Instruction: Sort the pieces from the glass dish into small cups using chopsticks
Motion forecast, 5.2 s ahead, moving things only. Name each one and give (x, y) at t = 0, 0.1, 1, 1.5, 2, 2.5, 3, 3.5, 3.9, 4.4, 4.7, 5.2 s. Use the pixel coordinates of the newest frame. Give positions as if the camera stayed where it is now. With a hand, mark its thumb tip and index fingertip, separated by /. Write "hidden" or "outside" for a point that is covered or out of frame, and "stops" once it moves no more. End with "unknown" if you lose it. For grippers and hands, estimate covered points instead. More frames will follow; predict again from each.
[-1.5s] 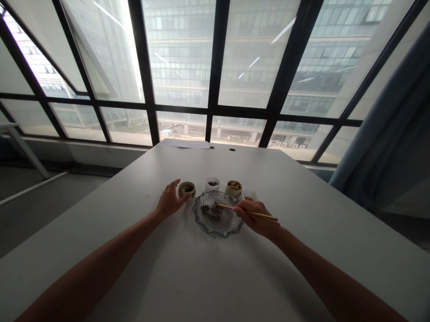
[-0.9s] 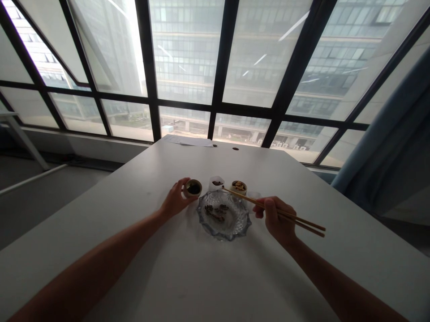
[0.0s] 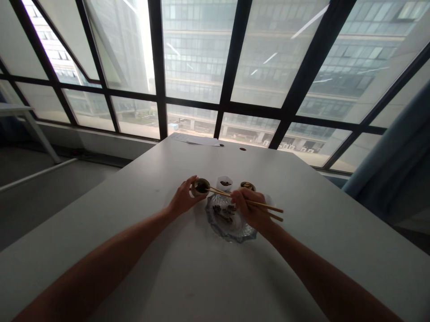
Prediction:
pair of wooden chopsticks: (246, 202) (264, 207) (275, 211) (286, 221) (273, 247) (285, 227) (244, 201) (274, 211) (270, 221) (277, 214) (284, 217) (286, 224)
left hand: (204, 196)/(197, 176) (204, 195)/(197, 177) (204, 195)/(198, 178) (203, 194)/(196, 178) (201, 198)/(197, 181) (200, 196)/(196, 178) (203, 197)/(198, 179) (204, 197)/(197, 179) (204, 196)/(197, 180) (204, 197)/(196, 181) (203, 196)/(195, 182) (219, 185)/(212, 168)
right hand: (235, 191)/(232, 202) (253, 193)/(244, 205) (273, 198)/(263, 208) (290, 207)/(276, 216) (270, 258)/(258, 243) (283, 214)/(271, 220) (233, 192)/(230, 200) (258, 198)/(254, 213) (251, 212)/(255, 230) (280, 202)/(268, 211) (289, 204)/(273, 212) (283, 211)/(269, 217)

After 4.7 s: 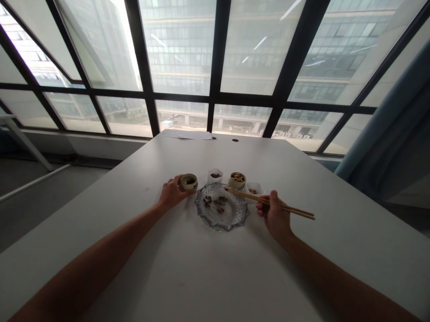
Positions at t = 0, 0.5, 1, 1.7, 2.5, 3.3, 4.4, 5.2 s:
pair of wooden chopsticks: (270, 202) (271, 208) (273, 207) (255, 182) (266, 205) (272, 210) (248, 180) (262, 193)
left hand: (194, 190)/(185, 177) (208, 178)/(201, 162) (218, 178)/(216, 160) (219, 179)/(220, 159) (201, 179)/(197, 169) (195, 190)/(185, 170) (196, 189)/(189, 172) (196, 189)/(189, 172)
right hand: (274, 190)/(261, 198) (268, 196)/(257, 203) (272, 195)/(260, 201) (247, 174)/(243, 183) (252, 197)/(255, 212) (268, 197)/(259, 205) (239, 172)/(237, 179) (248, 181)/(247, 199)

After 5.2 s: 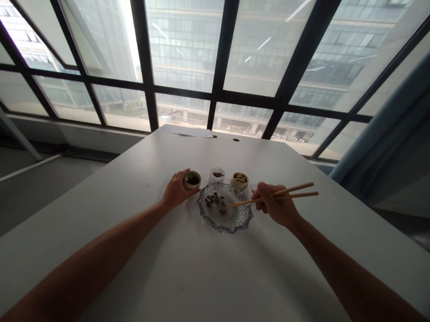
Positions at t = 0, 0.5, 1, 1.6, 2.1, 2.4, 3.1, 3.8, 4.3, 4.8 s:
pair of wooden chopsticks: (271, 197) (259, 195) (251, 197) (255, 200) (260, 201) (271, 198) (236, 190) (258, 205) (258, 201) (276, 205)
right hand: (257, 183)/(253, 202) (244, 184)/(245, 200) (237, 189)/(240, 205) (244, 191)/(244, 204) (247, 191)/(246, 202) (275, 184)/(263, 195) (221, 182)/(219, 188) (246, 193)/(240, 206) (252, 188)/(246, 200) (284, 193)/(266, 201)

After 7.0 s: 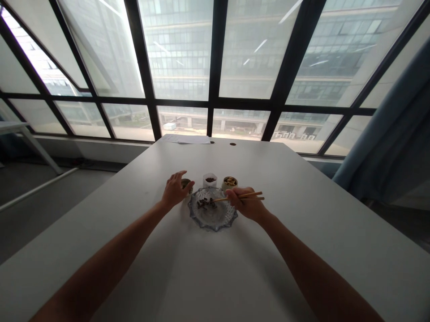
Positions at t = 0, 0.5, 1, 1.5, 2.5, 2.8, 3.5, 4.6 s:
pair of wooden chopsticks: (239, 198) (246, 197) (251, 196) (251, 197) (259, 193) (247, 189) (239, 198) (231, 204)
left hand: (193, 182)/(188, 172) (190, 192)/(181, 177) (188, 194)/(180, 179) (187, 193)/(179, 178) (213, 184)/(206, 169) (212, 183)/(210, 165) (213, 183)/(210, 167) (189, 191)/(182, 179)
right hand: (225, 192)/(232, 204) (248, 182)/(241, 195) (259, 182)/(248, 194) (258, 186)/(246, 195) (264, 181)/(250, 189) (244, 180)/(237, 186) (228, 189)/(229, 201) (217, 198)/(219, 206)

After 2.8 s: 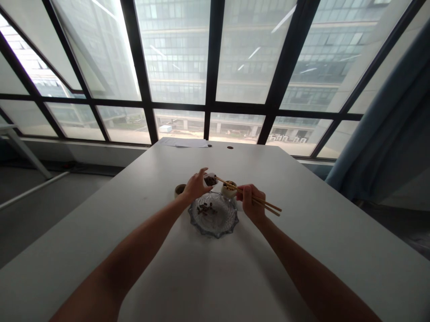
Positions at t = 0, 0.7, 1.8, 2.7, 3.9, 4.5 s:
pair of wooden chopsticks: (248, 194) (240, 204) (233, 210) (235, 208) (253, 218) (214, 191)
left hand: (211, 188)/(209, 169) (212, 188)/(209, 172) (188, 196)/(180, 184) (189, 196)/(181, 184) (190, 199)/(181, 185) (191, 201)/(183, 186)
right hand: (245, 186)/(237, 191) (230, 194)/(230, 206) (218, 204)/(220, 211) (224, 203)/(225, 211) (243, 208)/(239, 211) (205, 186)/(205, 195)

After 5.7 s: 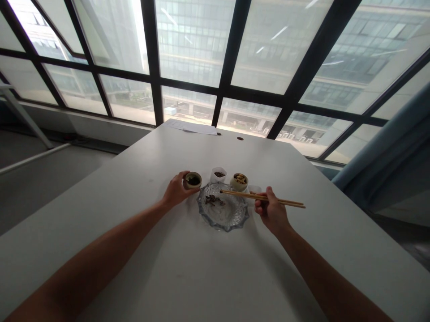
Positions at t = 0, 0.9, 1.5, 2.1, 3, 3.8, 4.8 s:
pair of wooden chopsticks: (263, 198) (267, 208) (225, 187) (252, 202) (257, 202) (265, 212) (259, 186)
left hand: (198, 188)/(191, 172) (198, 186)/(189, 171) (199, 188)/(191, 171) (199, 187)/(190, 172) (197, 184)/(189, 171) (223, 176)/(216, 160) (219, 179)/(220, 160)
right hand: (268, 184)/(259, 196) (273, 196)/(256, 203) (215, 181)/(214, 187) (243, 190)/(237, 202) (263, 188)/(252, 199) (257, 201)/(249, 212) (254, 177)/(246, 186)

